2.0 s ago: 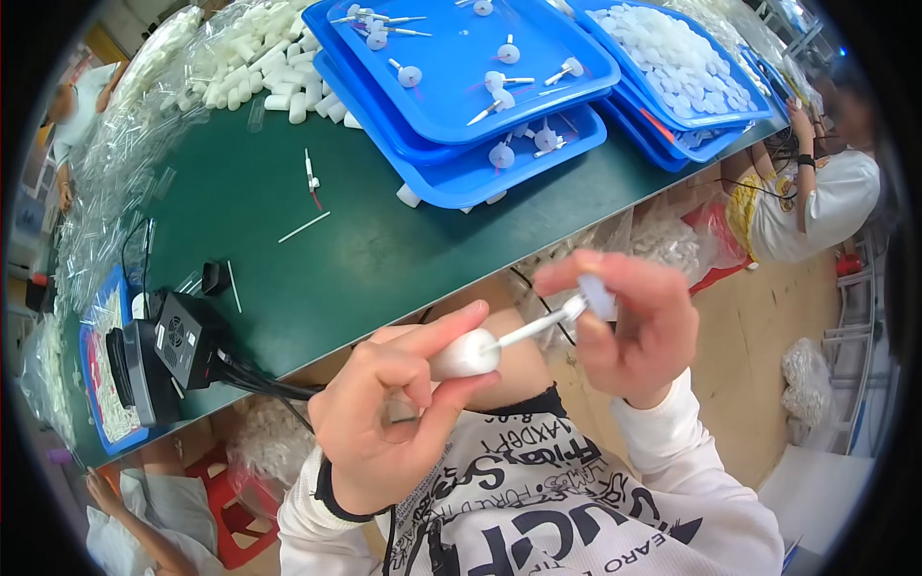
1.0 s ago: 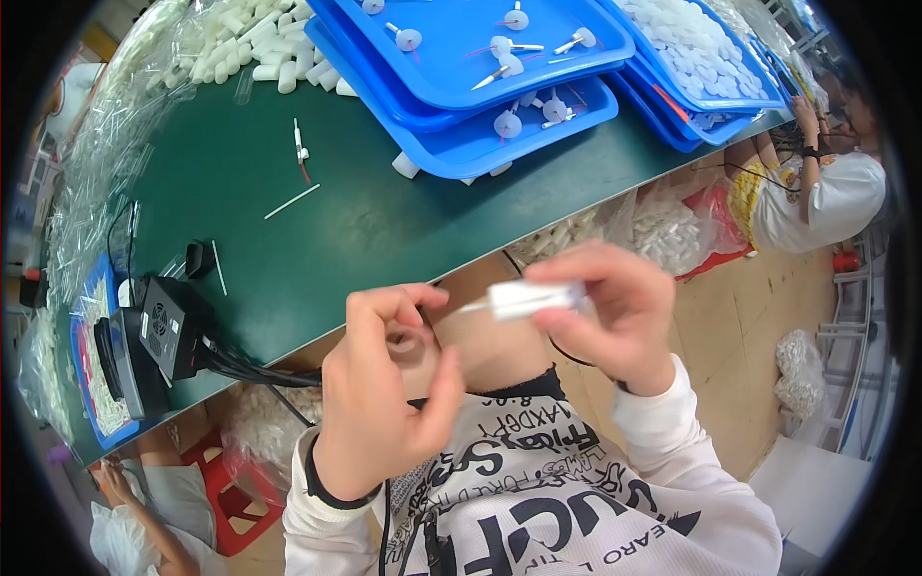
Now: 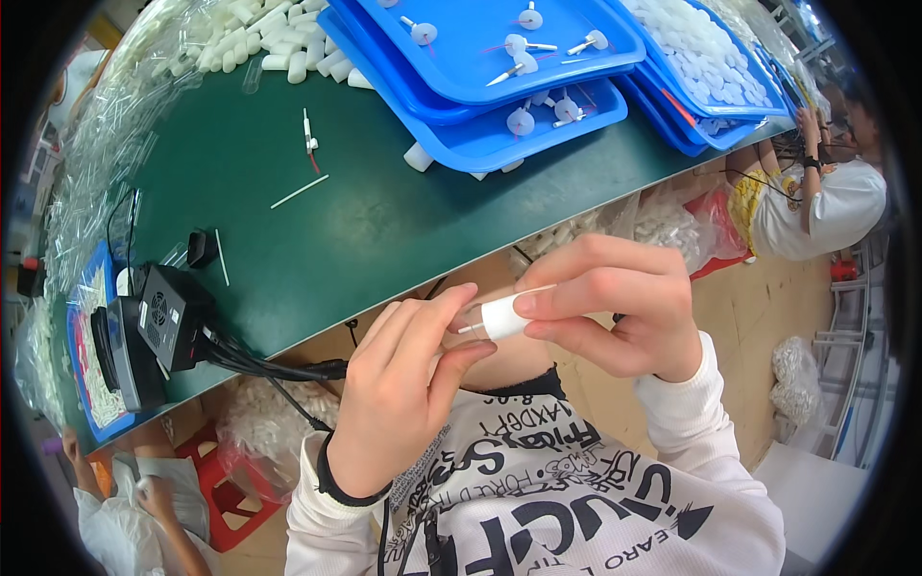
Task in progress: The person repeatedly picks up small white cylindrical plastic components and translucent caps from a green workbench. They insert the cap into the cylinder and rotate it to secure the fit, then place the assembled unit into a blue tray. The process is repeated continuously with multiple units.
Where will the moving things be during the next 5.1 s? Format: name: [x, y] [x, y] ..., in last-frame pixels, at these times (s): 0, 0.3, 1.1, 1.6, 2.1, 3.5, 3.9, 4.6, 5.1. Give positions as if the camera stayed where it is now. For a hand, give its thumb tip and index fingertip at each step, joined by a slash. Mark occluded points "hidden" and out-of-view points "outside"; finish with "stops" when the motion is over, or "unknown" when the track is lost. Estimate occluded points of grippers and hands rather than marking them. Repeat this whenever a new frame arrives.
white foam cylinder: [506, 317] [505, 315] [469, 346] [482, 368] [483, 362] [452, 316] [458, 325] [455, 338] [453, 318]
translucent cap with wired stem: hidden hidden [496, 328] [503, 358] [508, 346] [439, 295] [444, 307] [448, 323] [444, 303]
clear plastic tube: [464, 327] [465, 328] [463, 349] [477, 370] [480, 364] [452, 316] [458, 325] [455, 338] [453, 318]
left hand: [474, 348]/[467, 291] [477, 345]/[473, 292] [486, 355]/[470, 319] [489, 373]/[477, 338] [487, 379]/[493, 355] [436, 311]/[470, 310] [436, 312]/[469, 301] [427, 320]/[472, 323] [434, 310]/[471, 306]
right hand: [535, 322]/[532, 309] [533, 316]/[532, 303] [509, 346]/[512, 323] [515, 357]/[506, 343] [530, 353]/[536, 320] [456, 339]/[444, 349] [455, 342]/[442, 346] [443, 357]/[438, 363] [453, 341]/[440, 352]

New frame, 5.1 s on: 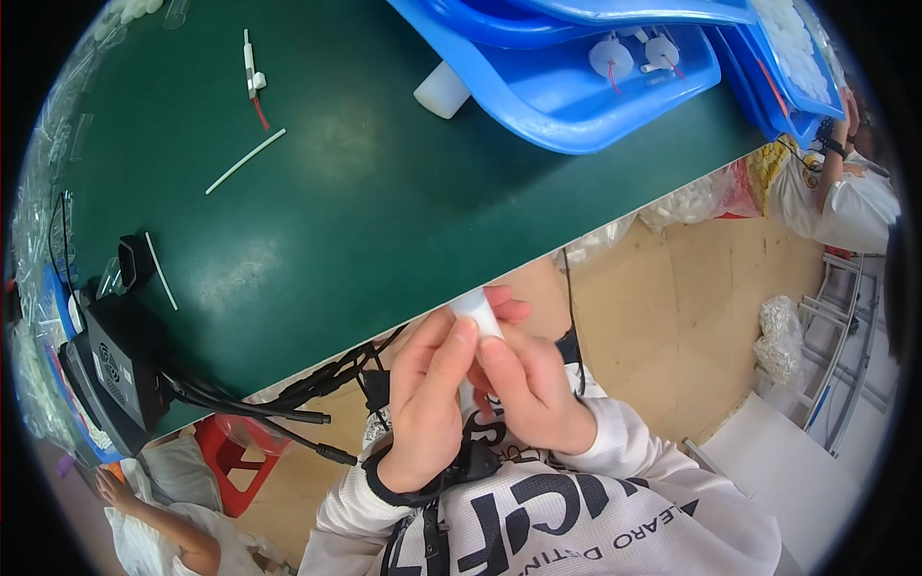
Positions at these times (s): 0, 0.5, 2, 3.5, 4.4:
white foam cylinder: [480, 317] [503, 335] [557, 353] hidden hidden
translucent cap with wired stem: [467, 297] [481, 316] [588, 335] hidden hidden
clear plastic tube: [480, 317] [503, 335] [557, 353] hidden hidden
left hand: [460, 320]/[500, 298] [472, 330]/[522, 282] [544, 373]/[525, 363] [212, 9]/[189, 10] [394, 532]/[331, 530]
right hand: [481, 350]/[460, 354] [489, 360]/[509, 346] [606, 326]/[579, 328] [770, 61]/[757, 49] outside

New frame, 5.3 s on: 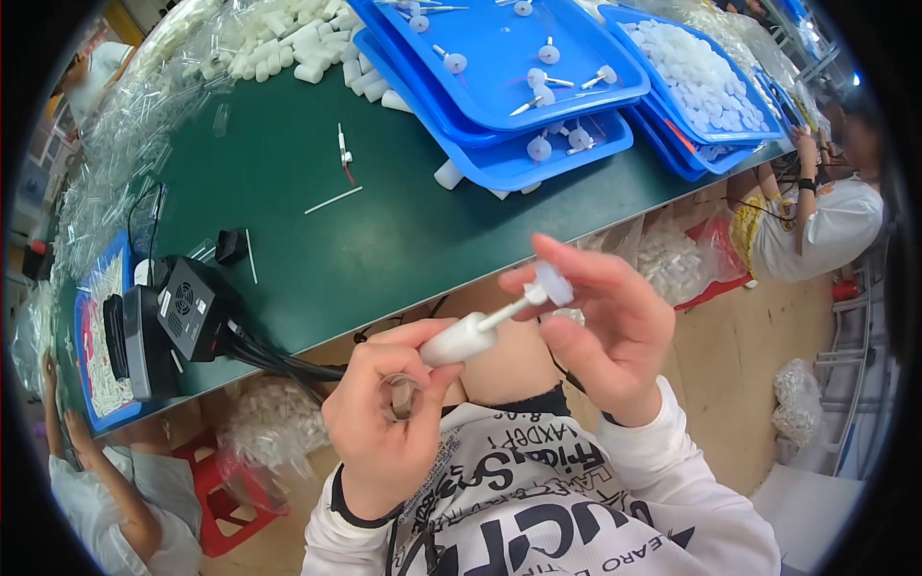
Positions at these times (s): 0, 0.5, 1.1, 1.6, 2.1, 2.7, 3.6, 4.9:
white foam cylinder: [458, 340] [488, 376] [551, 327] [504, 345] [501, 337] [480, 364] [489, 365] [482, 355]
translucent cap with wired stem: [552, 284] [540, 369] [595, 320] [563, 321] [534, 321] [506, 351] [510, 354] [463, 337]
clear plastic tube: [399, 395] [419, 428] [465, 367] [473, 360] [478, 350] [476, 368] [487, 367] [482, 355]
left hand: [453, 367]/[426, 371] [474, 395]/[446, 402] [486, 369]/[468, 352] [490, 369]/[476, 348] [483, 363]/[471, 339] [496, 383]/[480, 343] [491, 371]/[508, 365] [462, 347]/[471, 327]
right hand: [533, 319]/[537, 246] [547, 371]/[534, 344] [548, 346]/[555, 308] [527, 351]/[532, 337] [516, 337]/[520, 315] [520, 364]/[518, 336] [512, 369]/[518, 329] [504, 354]/[502, 352]

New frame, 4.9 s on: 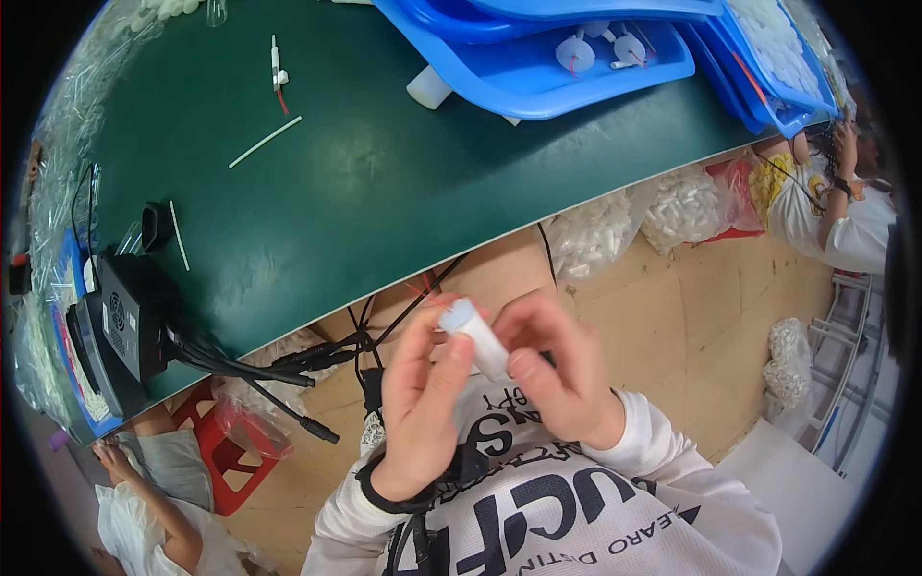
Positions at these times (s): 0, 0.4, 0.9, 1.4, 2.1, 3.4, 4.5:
white foam cylinder: [480, 341] [493, 288] [509, 295] [484, 282] [472, 301] [458, 303] [509, 385]
translucent cap with wired stem: [455, 315] [482, 263] [488, 277] [473, 258] [460, 284] [450, 281] [548, 363]
clear plastic tube: [480, 341] [493, 288] [509, 295] [484, 282] [472, 301] [458, 303] [505, 388]
left hand: [454, 334]/[465, 298] [465, 290]/[500, 270] [469, 295]/[518, 273] [446, 283]/[498, 271] [434, 300]/[481, 279] [427, 296]/[446, 268] [528, 392]/[494, 352]
right hand: [508, 342]/[506, 334] [499, 295]/[477, 326] [501, 306]/[504, 329] [483, 299]/[470, 337] [463, 310]/[454, 338] [460, 304]/[427, 324] [536, 393]/[534, 333]

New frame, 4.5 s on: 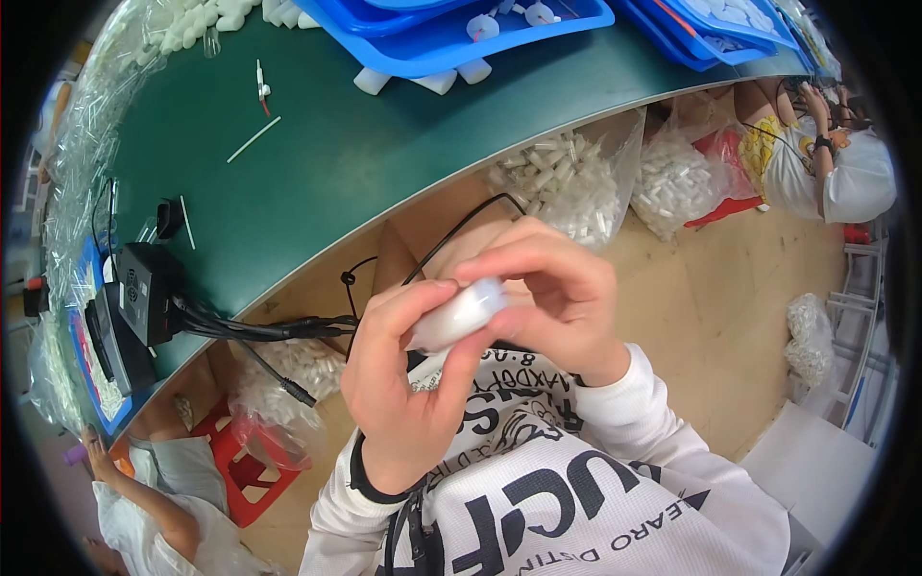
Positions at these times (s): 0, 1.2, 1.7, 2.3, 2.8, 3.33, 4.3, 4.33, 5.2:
white foam cylinder: hidden hidden hidden hidden [246, 14] outside [401, 193] [412, 199] [441, 223]
translucent cap with wired stem: hidden outside outside outside outside hidden outside [680, 9] [557, 149]
clear plastic tube: hidden hidden hidden hidden hidden hidden [215, 317] [230, 324] [333, 308]
left hand: [482, 332]/[435, 285] [128, 354]/[129, 292] [114, 188]/[107, 178] [137, 135]/[128, 137] [239, 31]/[228, 18] [253, 21]/[257, 6] [385, 262]/[260, 268] [397, 260]/[274, 273] [428, 263]/[359, 289]
right hand: [481, 325]/[465, 259] [575, 159]/[575, 142] [596, 193]/[596, 179] outside outside unknown

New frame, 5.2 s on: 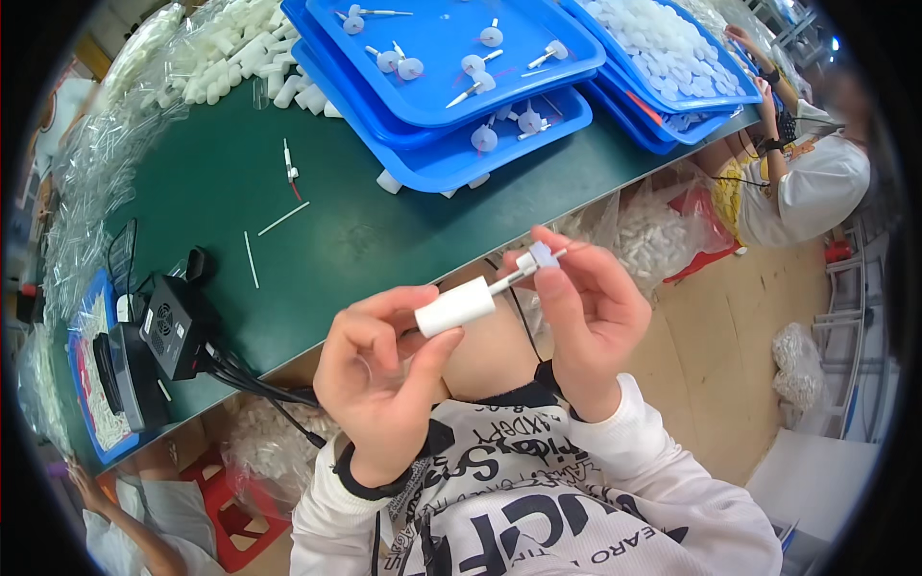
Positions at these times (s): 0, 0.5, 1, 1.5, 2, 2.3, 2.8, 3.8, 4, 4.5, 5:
white foam cylinder: [455, 307] [474, 312] [480, 320] [489, 356] [488, 330] [489, 340] [485, 335] [460, 357] [459, 356] [463, 367] [459, 377]
translucent cap with wired stem: [545, 258] [540, 250] [532, 305] [528, 340] [528, 319] [527, 332] [522, 317] [489, 341] [487, 343] [493, 357] [493, 370]
clear plastic tube: [369, 370] [380, 377] [375, 374] [404, 421] [401, 373] [409, 369] [446, 352] [447, 365] [450, 360] [457, 369] [456, 379]
left hand: [445, 337]/[392, 356] [470, 337]/[414, 354] [466, 342]/[413, 355] [461, 366]/[423, 395] [478, 351]/[432, 365] [478, 362]/[438, 359] [481, 360]/[469, 319] [469, 368]/[457, 335] [466, 369]/[453, 336] [470, 381]/[457, 345] [472, 394]/[457, 352]
right hand: [531, 285]/[553, 235] [536, 276]/[563, 245] [526, 327]/[544, 302] [535, 366]/[550, 319] [505, 349]/[488, 296] [509, 349]/[498, 308] [500, 336]/[489, 313] [498, 357]/[487, 323] [498, 363]/[487, 329] [504, 368]/[500, 328] [495, 396]/[489, 351]

